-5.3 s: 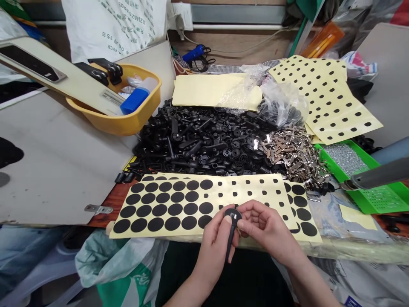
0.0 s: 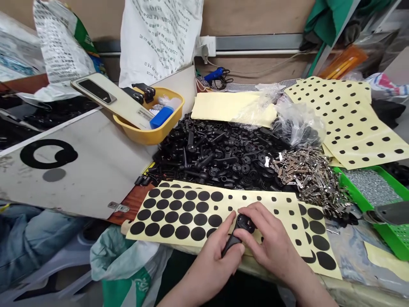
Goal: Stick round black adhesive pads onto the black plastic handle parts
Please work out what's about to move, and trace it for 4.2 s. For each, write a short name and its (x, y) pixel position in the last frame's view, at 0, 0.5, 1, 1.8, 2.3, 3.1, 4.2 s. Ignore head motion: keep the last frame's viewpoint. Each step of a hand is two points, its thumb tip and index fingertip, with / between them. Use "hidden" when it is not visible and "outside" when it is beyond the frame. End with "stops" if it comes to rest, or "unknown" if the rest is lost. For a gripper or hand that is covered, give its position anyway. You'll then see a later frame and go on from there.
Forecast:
black plastic crank handle: (238, 232) (240, 262) (236, 248) (239, 284) (206, 260) (200, 247) (195, 243)
left hand: (245, 246)/(234, 214) (246, 301)/(261, 257) (242, 274)/(227, 219) outside/(264, 276) (205, 229)/(222, 229) (211, 252)/(215, 220) (206, 254)/(212, 231)
right hand: (241, 228)/(239, 216) (241, 260)/(239, 246) (231, 239)/(237, 229) (231, 271)/(244, 276) (230, 230)/(225, 226) (220, 220)/(221, 225) (217, 233)/(213, 236)

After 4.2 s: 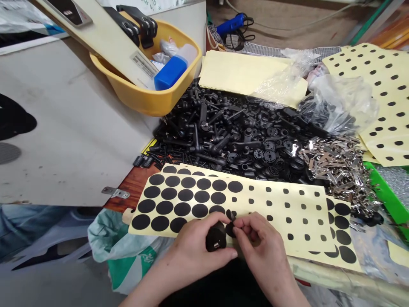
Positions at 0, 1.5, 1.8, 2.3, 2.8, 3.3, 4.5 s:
black plastic crank handle: (216, 238) (254, 233) (253, 230) stops
round black adhesive pad: (231, 215) (283, 220) (267, 226) (262, 223) (261, 222) (260, 222) (257, 219)
left hand: (231, 252)/(234, 225) (268, 232)/(254, 207) (266, 231)/(253, 206) (263, 229)/(252, 206) stops
right hand: (240, 227)/(236, 230) (296, 223)/(303, 203) (282, 225)/(285, 206) (275, 221)/(281, 206) (273, 220)/(279, 204) stops

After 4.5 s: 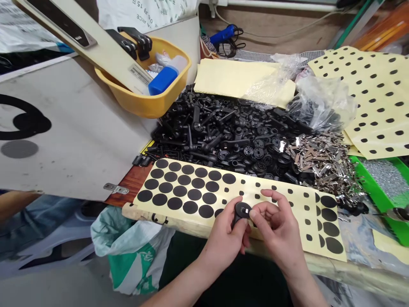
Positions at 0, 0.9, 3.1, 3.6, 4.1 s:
left hand: (247, 218)/(244, 199) (245, 209)/(246, 203) (137, 228)/(144, 220) unknown
right hand: (252, 208)/(261, 194) (250, 209)/(255, 195) (220, 146)/(200, 144) (219, 144)/(208, 145) (241, 139)/(239, 140)

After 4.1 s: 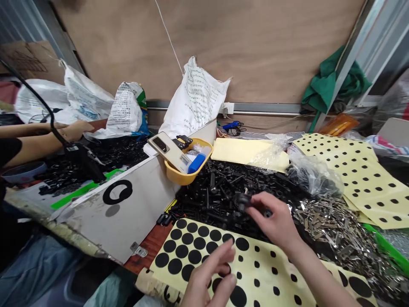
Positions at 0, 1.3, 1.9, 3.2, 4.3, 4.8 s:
black plastic crank handle: (243, 202) (248, 274) (250, 277) (253, 282) (251, 285) (251, 299)
right hand: (251, 204)/(249, 206) (261, 272)/(260, 277) (258, 273)/(263, 286) (266, 281)/(271, 298) (264, 285)/(266, 291) (251, 294)/(267, 301)

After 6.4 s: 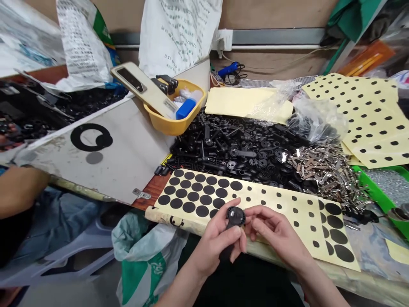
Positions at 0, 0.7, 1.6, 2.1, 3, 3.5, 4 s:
black plastic crank handle: (232, 229) (239, 230) (239, 232) (237, 235) (245, 232) (233, 236) (240, 248)
left hand: (242, 227)/(241, 201) (247, 221)/(250, 206) (235, 208)/(251, 209) (235, 211)/(250, 213) (254, 229)/(255, 216) (233, 222)/(255, 231) (236, 225)/(259, 254)
right hand: (250, 219)/(243, 217) (249, 217)/(242, 216) (250, 222)/(248, 220) (247, 226)/(248, 226) (259, 231)/(260, 229) (262, 225)/(257, 223) (262, 230)/(261, 239)

